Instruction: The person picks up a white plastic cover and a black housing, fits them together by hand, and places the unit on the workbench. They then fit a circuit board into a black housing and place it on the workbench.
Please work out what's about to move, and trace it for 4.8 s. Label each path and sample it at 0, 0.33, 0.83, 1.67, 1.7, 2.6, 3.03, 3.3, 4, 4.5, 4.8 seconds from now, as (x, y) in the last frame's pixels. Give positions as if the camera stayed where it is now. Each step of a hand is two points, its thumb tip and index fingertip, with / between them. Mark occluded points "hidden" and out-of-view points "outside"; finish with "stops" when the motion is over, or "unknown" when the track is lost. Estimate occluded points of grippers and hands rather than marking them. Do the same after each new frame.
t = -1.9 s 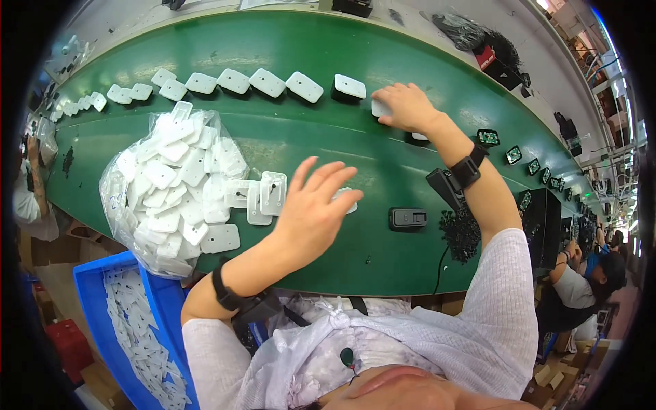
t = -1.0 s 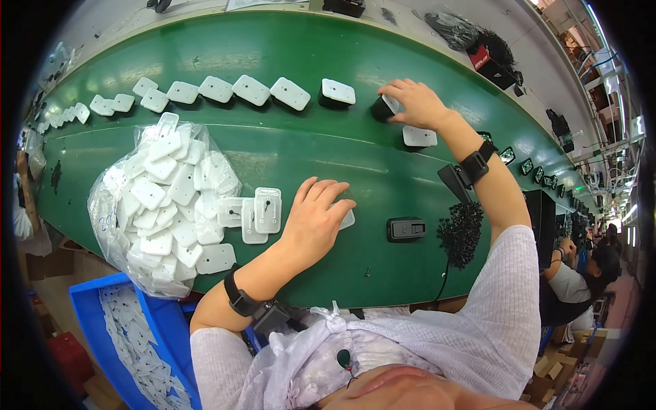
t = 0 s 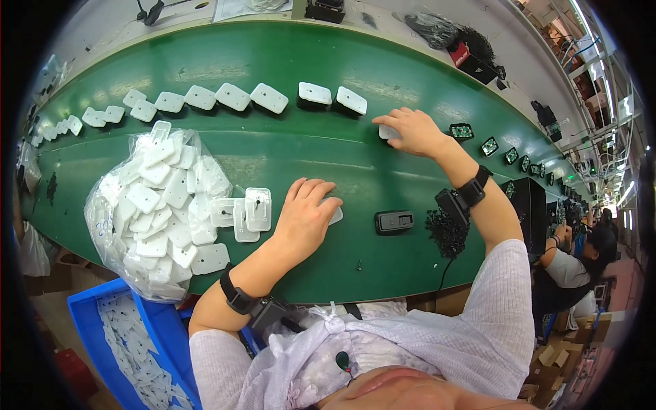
black unit with white cover: (391, 132) (393, 127) (395, 123) (375, 120) stops
black housing: (394, 221) (394, 221) (394, 221) (394, 221) (394, 222) (363, 214) (353, 218) (355, 217) (385, 141) (381, 118) (372, 116)
white plastic cover: (333, 213) (333, 213) (333, 213) (326, 213) (328, 213) (349, 220) (362, 199) (371, 187) (393, 153) (386, 111) (377, 107)
black housing with circuit board: (461, 131) (461, 131) (461, 131) (461, 131) (461, 131) (461, 131) (461, 131) (461, 131) (461, 131) (461, 131) (444, 127)
left hand: (329, 211)/(336, 202) (326, 212)/(336, 202) (325, 213)/(335, 202) (321, 230)/(319, 193) (321, 230)/(319, 194) (328, 213)/(344, 190) (321, 223)/(348, 200) (329, 229)/(348, 202) (363, 218)/(355, 201) (263, 218)/(243, 187) (264, 214)/(254, 184)
right hand: (389, 143)/(377, 118) (396, 112)/(389, 96) (402, 131)/(391, 110) (400, 225)/(392, 194) (402, 238)/(390, 209) (370, 223)/(367, 199) (364, 226)/(357, 205) (365, 226)/(358, 204) (395, 149)/(391, 131) (382, 107)/(380, 103) (440, 109)/(429, 96)

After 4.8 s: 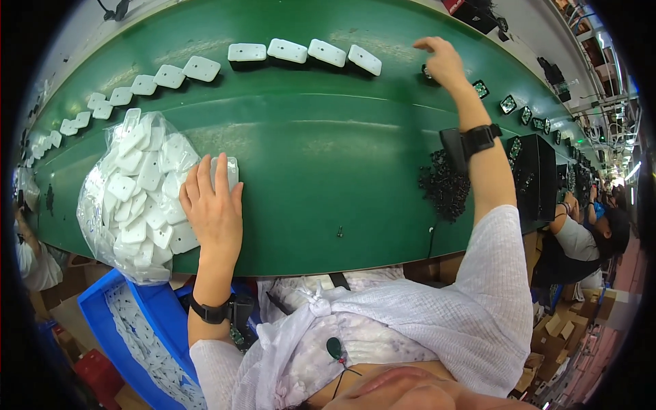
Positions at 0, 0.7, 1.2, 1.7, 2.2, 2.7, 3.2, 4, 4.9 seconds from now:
white plastic cover: (227, 174) (268, 162) (316, 163) (311, 166) (312, 162) (308, 173) (315, 162) (328, 145) (370, 55)
black housing with circuit board: (430, 72) (386, 117) (365, 141) (323, 162) (329, 147) (310, 161) (309, 162) (316, 124) (367, 66)
white plastic cover: (218, 201) (218, 201) (218, 201) (218, 201) (218, 201) (218, 201) (218, 201) (218, 201) (247, 195)
left hand: (238, 184)/(221, 154) (268, 177)/(265, 143) (302, 176)/(297, 144) (290, 175)/(300, 139) (286, 175)/(297, 140) (280, 174)/(292, 142) (280, 182)/(299, 154) (325, 157)/(324, 156) (253, 213)/(235, 190)
right hand: (430, 56)/(417, 42) (379, 117)/(379, 99) (372, 152)/(368, 124) (345, 161)/(328, 137) (346, 147)/(334, 122) (335, 159)/(315, 136) (333, 166)/(312, 145) (328, 140)/(326, 116) (363, 50)/(357, 45)

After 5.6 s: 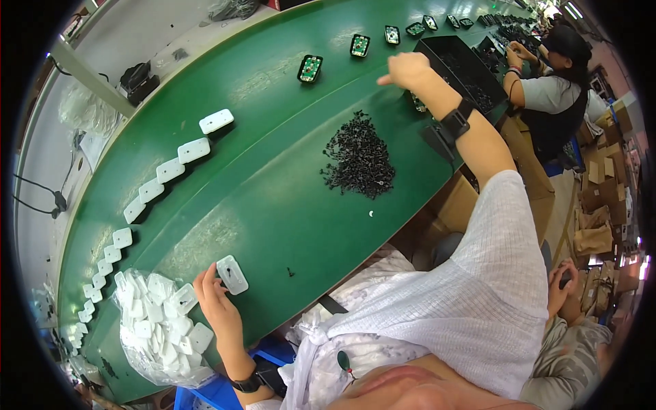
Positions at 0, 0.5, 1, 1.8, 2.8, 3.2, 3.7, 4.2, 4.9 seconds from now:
white plastic cover: (232, 275) (239, 274) (271, 261) (275, 241) (259, 241) (265, 237) (265, 242) (266, 246) (231, 166)
black housing with circuit board: (418, 100) (314, 127) (270, 196) (272, 235) (307, 239) (278, 220) (258, 249) (256, 237) (212, 164)
left hand: (216, 288)/(213, 266) (226, 280)/(238, 241) (247, 270)/(256, 244) (263, 214)/(224, 196) (258, 238)/(226, 221) (267, 248)/(247, 214) (251, 269)/(248, 240) (261, 252)/(245, 234) (210, 287)/(191, 271)
right hand: (379, 85)/(399, 73) (323, 121)/(319, 104) (300, 182)/(281, 168) (301, 221)/(278, 212) (321, 238)/(301, 218) (303, 210)/(285, 186) (277, 239)/(256, 232) (261, 224)/(248, 212) (232, 157)/(219, 140)

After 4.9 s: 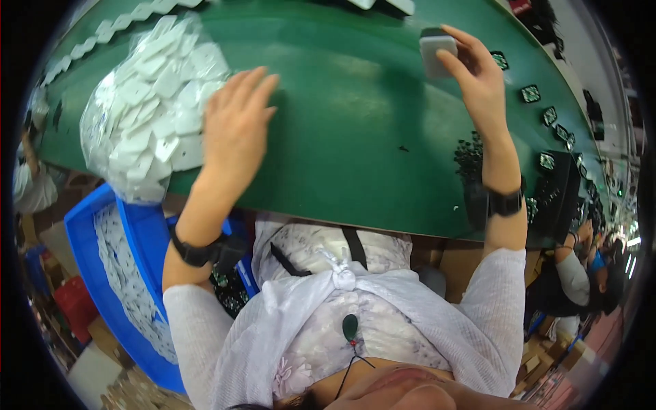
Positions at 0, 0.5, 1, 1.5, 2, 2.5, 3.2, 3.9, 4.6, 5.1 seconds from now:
white plastic cover: (439, 56) (433, 20) (419, 6) stops
black housing with circuit board: (432, 36) (426, 29) (411, 14) stops
white plastic cover: (248, 99) (265, 101) (284, 100) (344, 82) (377, 93) (383, 90) (393, 86) (459, 34) (456, 24) (444, 19)
black housing with circuit board: (497, 60) (497, 60) (482, 61) (452, 80) (400, 83) (381, 90) (388, 64) (451, 38) (444, 33) (429, 35)
handful of white plastic covers: hidden hidden hidden hidden hidden hidden hidden hidden (150, 232) (140, 213)
left hand: (265, 110)/(271, 77) (249, 115)/(274, 77) (289, 120)/(270, 79) (352, 106)/(344, 57) (339, 97)/(361, 63) (331, 98)/(369, 78) (382, 93)/(376, 94) (133, 221)/(117, 206) (146, 238)/(154, 255) (124, 222)/(139, 230)
right hand: (441, 52)/(442, 30) (426, 14)/(425, 8) (481, 38)/(494, 46) (452, 89)/(453, 67) (412, 97)/(409, 68) (392, 104)/(388, 78) (393, 83)/(394, 56) (458, 29)/(453, 22) (460, 4)/outside (431, 22)/(421, 17)

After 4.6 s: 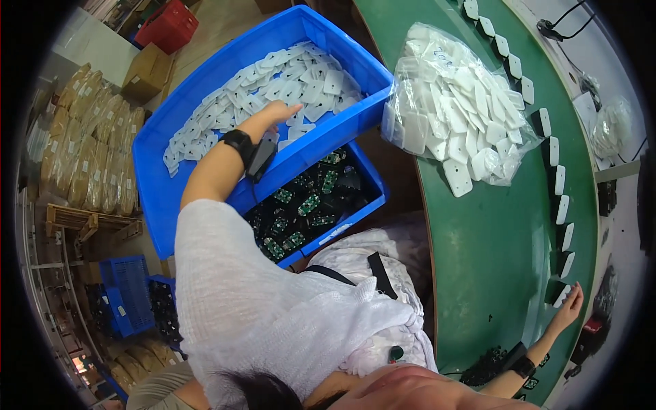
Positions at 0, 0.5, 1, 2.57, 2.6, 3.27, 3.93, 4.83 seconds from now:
white plastic cover: (562, 295) (565, 289) (566, 289) (560, 259) stops
black housing with circuit board: (554, 292) (552, 288) hidden (554, 256) stops
handful of white plastic covers: (308, 109) (325, 94) (341, 90) hidden hidden (315, 72) (480, 127) (510, 189)
left hand: (301, 106)/(282, 117) (316, 79)/(303, 94) (343, 69)/(337, 80) (335, 83)/(341, 79) (333, 84)/(340, 79) (372, 63)/(382, 45) (490, 113)/(492, 98) (505, 186)/(524, 163)
right hand: (576, 289)/(576, 282) (560, 282)/(560, 274) (558, 287)/(558, 278) (534, 383)/(536, 374) (531, 388)/(534, 379) (453, 406)/outside (459, 405)/outside (458, 407)/outside

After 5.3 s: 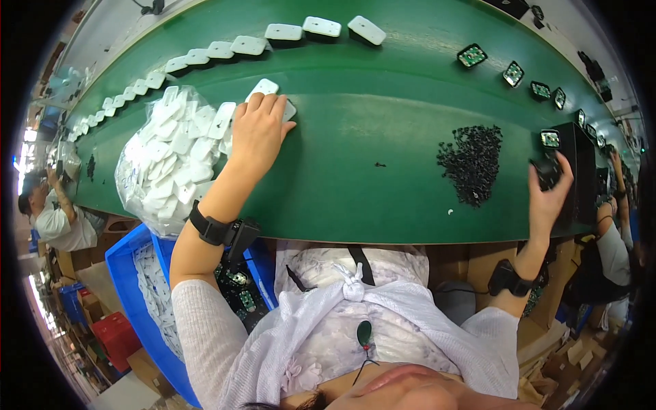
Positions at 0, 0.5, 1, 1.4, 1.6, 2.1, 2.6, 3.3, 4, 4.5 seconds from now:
white plastic cover: (286, 111) (276, 119) (276, 119) (261, 123) (281, 111) (318, 144) (326, 166) (328, 167) (339, 159) (355, 129)
black housing with circuit board: (546, 178) (397, 110) (404, 120) (396, 140) (399, 140) (384, 134) (383, 119) (347, 154) (348, 145) (353, 106)
black housing with circuit board: (549, 166) (389, 91) (397, 88) stops
left hand: (287, 123)/(283, 97) (359, 121)/(348, 86) (341, 124)/(336, 96) (303, 129)/(301, 106) (290, 132)/(283, 105) (317, 151)/(319, 137) (313, 162)/(335, 142) (313, 161)/(325, 133) (332, 160)/(335, 132) (350, 147)/(351, 141)
right hand: (533, 165)/(555, 152) (392, 119)/(383, 79) (405, 123)/(403, 93) (400, 162)/(395, 134) (405, 157)/(403, 129) (395, 148)/(388, 119) (393, 134)/(389, 103) (364, 168)/(351, 142) (361, 150)/(353, 124) (362, 122)/(363, 92)

